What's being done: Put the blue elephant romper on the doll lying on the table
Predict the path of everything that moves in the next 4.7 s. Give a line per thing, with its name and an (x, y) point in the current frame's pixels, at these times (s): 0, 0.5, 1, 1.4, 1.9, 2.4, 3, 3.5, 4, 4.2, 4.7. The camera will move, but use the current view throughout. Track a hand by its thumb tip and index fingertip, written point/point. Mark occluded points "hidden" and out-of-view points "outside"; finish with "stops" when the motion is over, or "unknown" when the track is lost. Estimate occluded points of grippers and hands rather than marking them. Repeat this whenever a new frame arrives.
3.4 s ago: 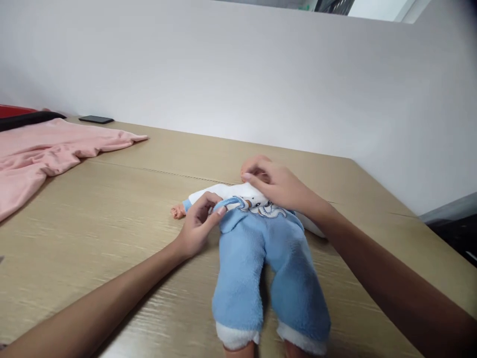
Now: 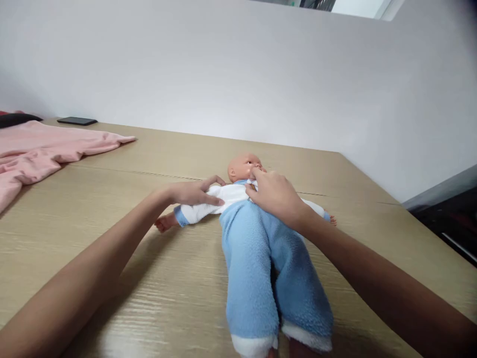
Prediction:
blue elephant romper: (268, 255) (262, 250) (261, 250) (253, 251) (260, 250) (261, 251) (254, 250) (253, 251) (252, 252) (251, 251) (256, 249)
left hand: (222, 207)/(226, 188) (228, 197)/(229, 188) (285, 197)/(287, 188) (293, 207)/(291, 200) (312, 212)/(306, 206) (321, 201)/(303, 193) (297, 190)/(282, 193) (288, 184)/(281, 184) (276, 183)/(277, 181) (268, 182)/(275, 180) (273, 183)/(270, 182)
right hand: (250, 186)/(251, 180) (269, 198)/(266, 201) (311, 224)/(315, 210) (317, 226)/(320, 212) (295, 207)/(310, 193) (298, 222)/(293, 211) (297, 200)/(292, 207) unknown

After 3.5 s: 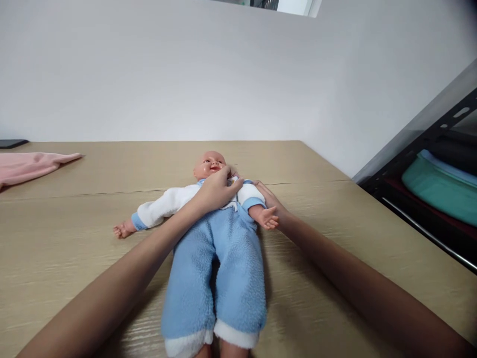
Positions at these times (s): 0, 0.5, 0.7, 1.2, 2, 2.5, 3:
left hand: (244, 179)/(238, 180) (233, 180)/(234, 178) (226, 180)/(232, 177) (224, 182)/(225, 180) (183, 211)/(180, 222) (180, 210)/(178, 219) (178, 212)/(177, 215)

